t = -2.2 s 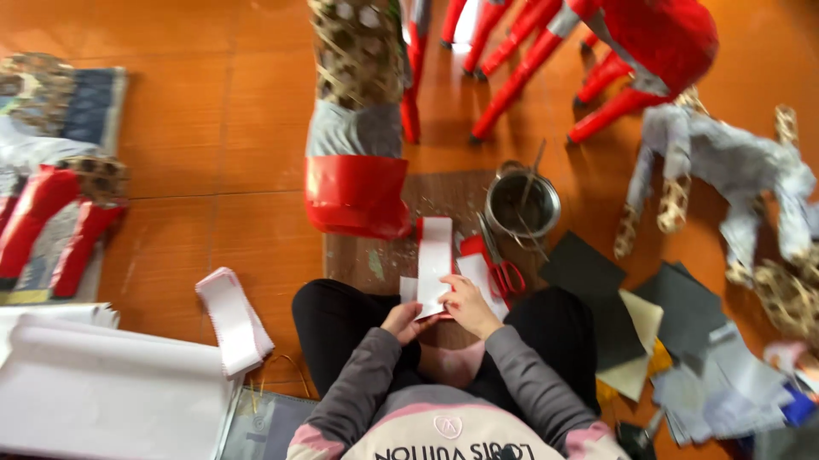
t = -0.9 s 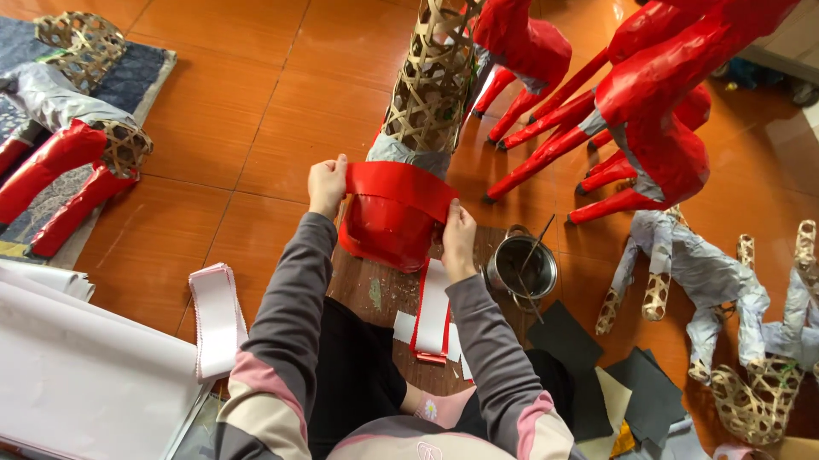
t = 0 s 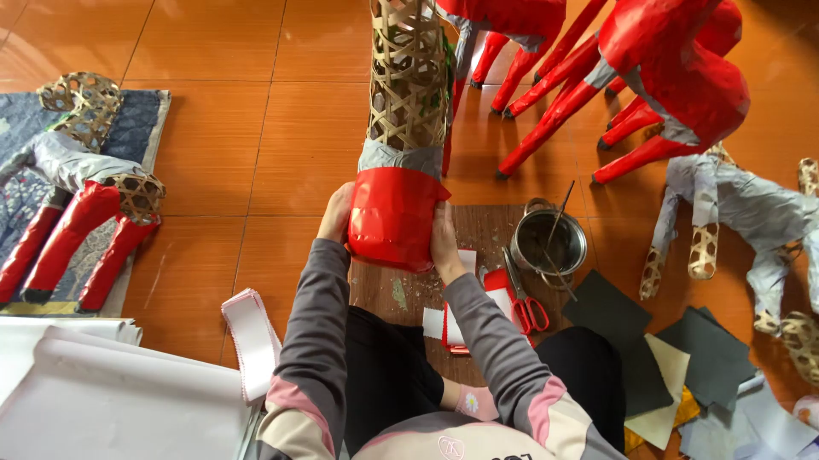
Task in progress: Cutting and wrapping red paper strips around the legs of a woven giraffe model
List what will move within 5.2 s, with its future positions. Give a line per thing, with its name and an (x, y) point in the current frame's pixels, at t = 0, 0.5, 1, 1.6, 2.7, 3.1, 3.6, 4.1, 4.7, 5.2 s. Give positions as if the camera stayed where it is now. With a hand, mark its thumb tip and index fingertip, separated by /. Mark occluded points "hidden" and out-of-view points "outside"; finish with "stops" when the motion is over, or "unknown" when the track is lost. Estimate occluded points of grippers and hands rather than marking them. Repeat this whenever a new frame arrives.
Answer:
thin glue brush: (558, 275) (558, 275) (558, 275) (558, 275) (537, 258) (517, 291) (479, 305) (484, 362) (483, 288) (500, 293)
left hand: (357, 183)/(366, 183) (348, 192)/(359, 179) (352, 188)/(363, 183) (409, 304)/(406, 301) (453, 322)/(448, 320) (451, 318)/(444, 312) (450, 324)/(444, 320) (450, 326)/(450, 320) (455, 330)/(448, 324) (443, 344)/(456, 332)
right hand: (439, 199)/(429, 194) (439, 204)/(430, 188) (428, 207)/(415, 197) (449, 321)/(445, 318) (542, 287)/(538, 278) (517, 305)/(512, 296) (491, 334)/(486, 317) (507, 392)/(497, 379) (488, 333)/(486, 302) (508, 317)/(503, 302)

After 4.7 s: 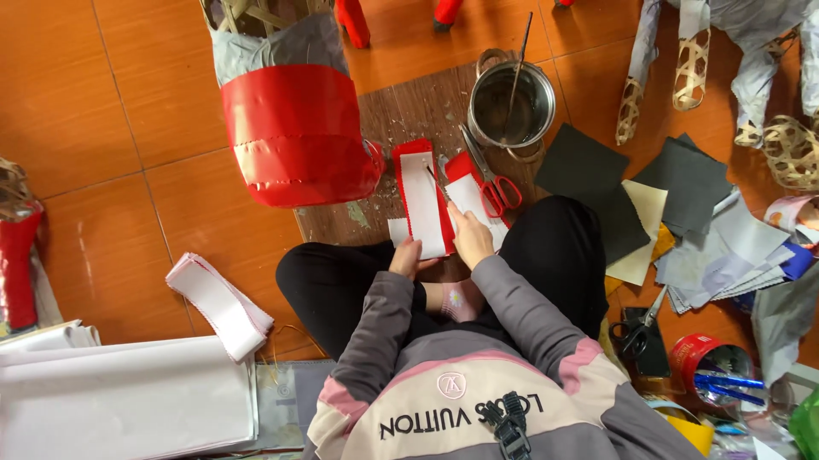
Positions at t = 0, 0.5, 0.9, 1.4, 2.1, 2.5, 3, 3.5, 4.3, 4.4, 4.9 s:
red paper strip with white back: (422, 204) (424, 204) (428, 198) (433, 185) (423, 180) (274, 41) (274, 51) (277, 54) (265, 28) stops
thin glue brush: (442, 189) (462, 191) (498, 157) (502, 145) (532, 161) stops
left hand: (424, 239)/(416, 232) (416, 254)/(426, 239) (425, 235)/(431, 221) (419, 194)/(418, 186) (379, 206)/(373, 199) (181, 79)/(155, 52) (207, 85)/(201, 45) (198, 79)/(197, 44) (235, 198)/(248, 194) (332, 240)/(337, 240) (412, 277)/(408, 273)
right hand: (458, 234)/(449, 202) (475, 213)/(467, 198) (500, 178)/(496, 165) (508, 172)/(506, 156) (460, 141)/(455, 129) (358, 11)/(356, 24) (321, 41)/(301, 72) (344, 51)/(341, 19) (441, 166)/(441, 146) (488, 189)/(486, 176) (635, 247)/(630, 245)

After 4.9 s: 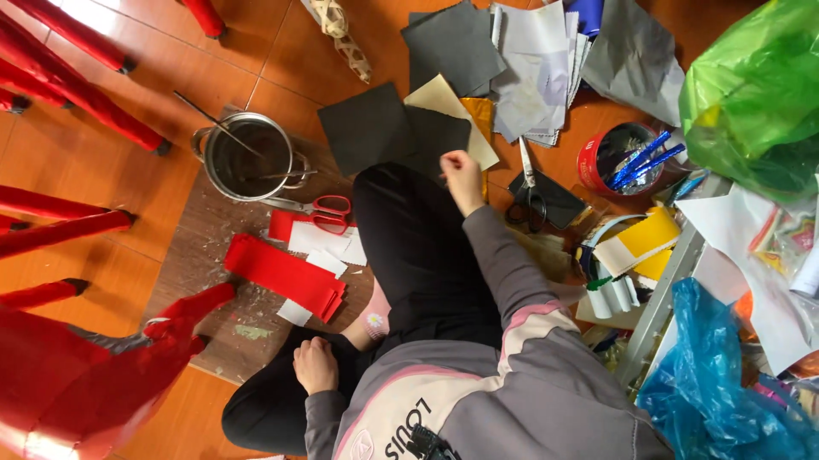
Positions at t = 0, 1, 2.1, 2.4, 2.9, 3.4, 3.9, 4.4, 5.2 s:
thin glue brush: (282, 175) (282, 175) (269, 222) (263, 312) (250, 325) (233, 354) (253, 341) (270, 324) (260, 318)
grey paper piece: hidden (386, 177) (230, 337) (221, 338) (213, 360) (213, 367) (222, 351) (203, 359) (204, 357)
left hand: (330, 345)/(325, 343) (330, 307)/(294, 289) (228, 357)/(216, 345) (237, 352)/(203, 346) (212, 379)/(187, 363) (217, 384)/(164, 372) (210, 373)/(204, 355) (186, 391)/(185, 364) (188, 389)/(188, 360)
right hand: (444, 160)/(441, 161) (407, 192)/(406, 196) (271, 234)/(267, 239) (294, 319)/(277, 323) (279, 322)/(256, 329) (264, 349)/(248, 355) (295, 337)/(283, 340) (313, 319)/(299, 321) (311, 306)/(298, 310)

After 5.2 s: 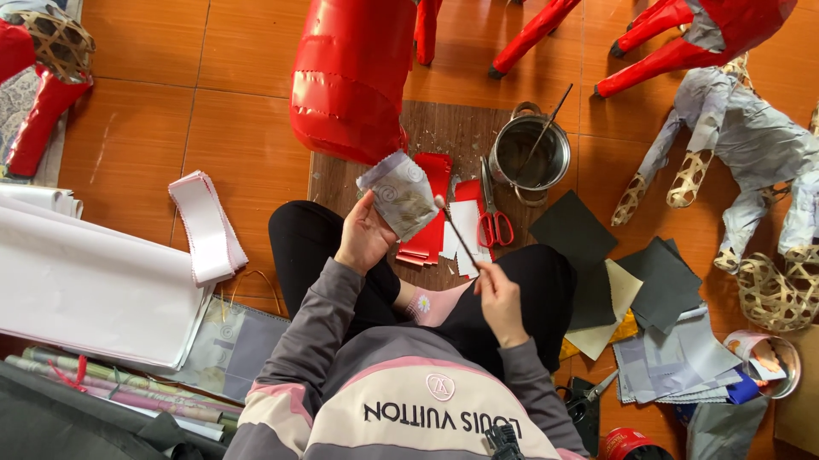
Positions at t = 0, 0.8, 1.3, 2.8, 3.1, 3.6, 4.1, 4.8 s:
thin glue brush: (458, 235) (520, 184) hidden (521, 195) stops
grey paper piece: (401, 195) (410, 189) (417, 140) outside outside outside (385, 12) (385, 12)
stack of red paper strips: (429, 224) (429, 224) (429, 224) (429, 224) (429, 224) (429, 224) (429, 224) (416, 202)
left hand: (369, 191)/(393, 183) (381, 182)/(404, 173) (400, 173)/(379, 134) outside outside outside (381, 225)/(386, 215) (400, 240)/(397, 233)
right hand: (482, 275)/(472, 264) (519, 194)/(536, 160) (459, 141)/(456, 144) outside outside (405, 96)/(395, 97) (433, 242)/(435, 253) (425, 239)/(432, 238)

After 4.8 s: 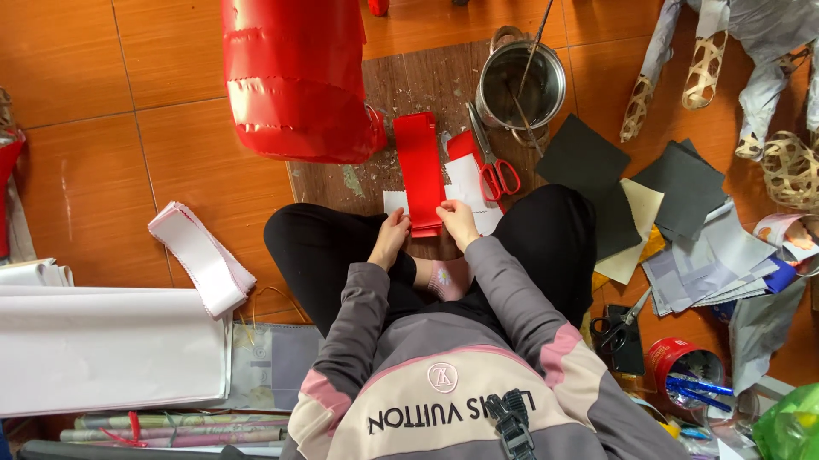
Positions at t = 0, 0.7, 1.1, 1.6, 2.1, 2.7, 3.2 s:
thin glue brush: (525, 121) (525, 121) (525, 121) (525, 121) (536, 119) (493, 124) (419, 175)
stack of red paper strips: (418, 172) (420, 174) (421, 200) (427, 204) (428, 193) (418, 193) (420, 194)
left hand: (411, 216)/(405, 207) (410, 219)/(403, 209) (422, 224)/(389, 190) (438, 225)/(427, 206) (409, 215)/(411, 207) (420, 219)/(406, 199) (422, 220)/(414, 208)
right hand: (435, 206)/(442, 203) (424, 201)/(436, 195) (441, 199)/(447, 183) (453, 188)/(446, 180) (540, 144)/(537, 122) (492, 173)/(484, 161) (448, 198)/(433, 185)

